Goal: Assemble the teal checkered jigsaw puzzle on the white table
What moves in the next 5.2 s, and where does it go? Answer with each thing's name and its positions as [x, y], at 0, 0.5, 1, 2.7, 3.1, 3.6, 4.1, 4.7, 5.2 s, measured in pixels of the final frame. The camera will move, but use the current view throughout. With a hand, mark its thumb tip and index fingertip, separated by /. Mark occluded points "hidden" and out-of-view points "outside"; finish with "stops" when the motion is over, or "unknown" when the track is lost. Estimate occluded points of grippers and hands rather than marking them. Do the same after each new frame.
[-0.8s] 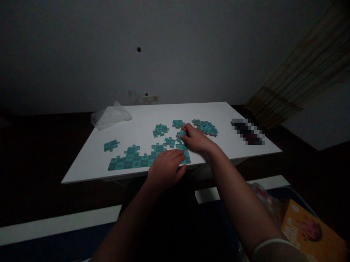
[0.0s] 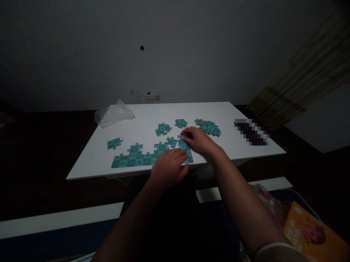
teal jigsaw piece: [172, 142] [172, 142] [172, 142] [160, 142] [170, 139] [183, 128] stops
left hand: [186, 165]/[190, 158] [187, 165]/[190, 159] [186, 165]/[191, 159] [184, 165]/[185, 160] [186, 166]/[186, 159] [185, 166]/[188, 159] [185, 167]/[190, 160] [187, 167]/[190, 162] [194, 148]/[185, 135]
right hand: [183, 138]/[180, 136] [180, 140]/[178, 137] [183, 135]/[179, 135] [157, 145]/[160, 146] [167, 145]/[166, 140] [184, 125]/[181, 120] [181, 132]/[176, 127] [191, 127]/[182, 124] [209, 148]/[201, 142]

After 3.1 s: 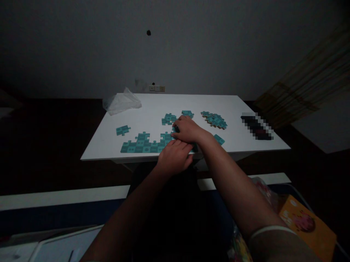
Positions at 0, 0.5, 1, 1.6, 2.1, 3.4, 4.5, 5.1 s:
small stack of teal puzzle pieces: [187, 114] [187, 114] [187, 114] [187, 114] [187, 114] [184, 109] [177, 111] [178, 112]
teal jigsaw piece: [175, 130] [189, 119] [186, 122] [186, 123] [187, 122] [187, 122] hidden hidden
left hand: [190, 154]/[191, 149] [190, 155]/[192, 149] [190, 155]/[195, 150] [191, 155]/[195, 152] [199, 139]/[191, 126] [201, 140]/[195, 126] [161, 115]/[165, 113] [156, 120]/[159, 110]
right hand: [172, 135]/[172, 130] [190, 116]/[187, 111] [187, 123]/[182, 118] [197, 118]/[188, 115] [214, 139]/[206, 133] [186, 117]/[180, 111] [177, 114]/[175, 107] [177, 115]/[175, 108]

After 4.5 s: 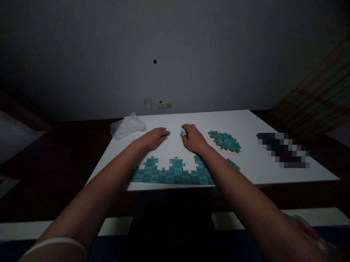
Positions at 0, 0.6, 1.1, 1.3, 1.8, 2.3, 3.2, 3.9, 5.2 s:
teal jigsaw piece: hidden hidden [157, 135] [157, 137] [156, 141] [140, 155] [145, 151] stops
teal jigsaw piece: hidden hidden hidden hidden hidden [153, 143] [153, 143] [159, 137] [138, 158]
left hand: [166, 137]/[171, 134] [161, 142]/[164, 132] [157, 132]/[159, 131] [158, 133]/[159, 133] [157, 138]/[158, 134] [138, 162]/[144, 157] [144, 151]/[146, 148] [159, 141]/[159, 136] [142, 159]/[142, 159]

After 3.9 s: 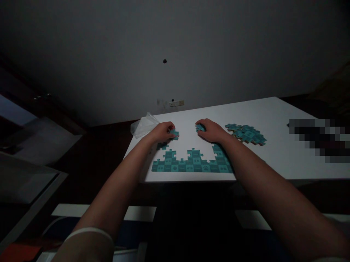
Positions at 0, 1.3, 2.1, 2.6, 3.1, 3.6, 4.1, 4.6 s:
teal jigsaw piece: [173, 133] [157, 152] [158, 154] [159, 155] stops
left hand: [174, 136]/[174, 132] [160, 153]/[160, 154] [170, 176]/[168, 157] [168, 176]/[166, 160] [163, 167]/[164, 158] [161, 161]/[165, 153] [163, 155]/[164, 155] [166, 153]/[163, 157]

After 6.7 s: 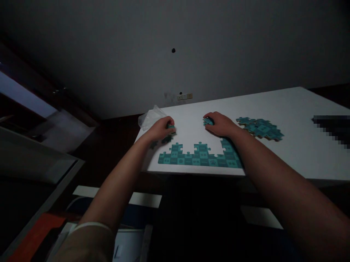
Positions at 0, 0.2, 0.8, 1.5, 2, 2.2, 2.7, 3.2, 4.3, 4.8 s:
teal jigsaw piece: [167, 139] [167, 139] [167, 139] [167, 139] [167, 139] [167, 139] [167, 139] [168, 138] [162, 130] [168, 136]
teal jigsaw piece: hidden hidden hidden [155, 135] [155, 135] [155, 135] [158, 133] [160, 132] [172, 125] [172, 125]
teal jigsaw piece: [171, 129] [167, 146] [165, 148] stops
left hand: [173, 131]/[173, 128] [168, 141]/[169, 139] [170, 146]/[170, 146] [173, 167]/[172, 150] [178, 167]/[174, 150] [172, 160]/[171, 147] [159, 137]/[157, 133] [165, 141]/[164, 130] [160, 135]/[166, 128] [166, 137]/[169, 135]

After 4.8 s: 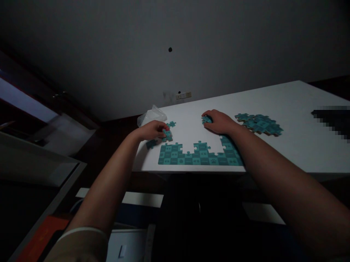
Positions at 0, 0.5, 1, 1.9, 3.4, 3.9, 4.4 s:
small stack of teal puzzle pieces: [207, 119] [206, 119] [207, 120] [206, 120] [206, 117] [188, 117] [180, 119]
teal jigsaw piece: [171, 124] [171, 124] [169, 127] [166, 132] [166, 132] [166, 132] hidden
right hand: [204, 124]/[200, 117] [204, 124]/[200, 117] [205, 124]/[201, 117] [204, 124]/[200, 117] [205, 121]/[200, 112] [185, 121]/[181, 110] [179, 123]/[177, 114]

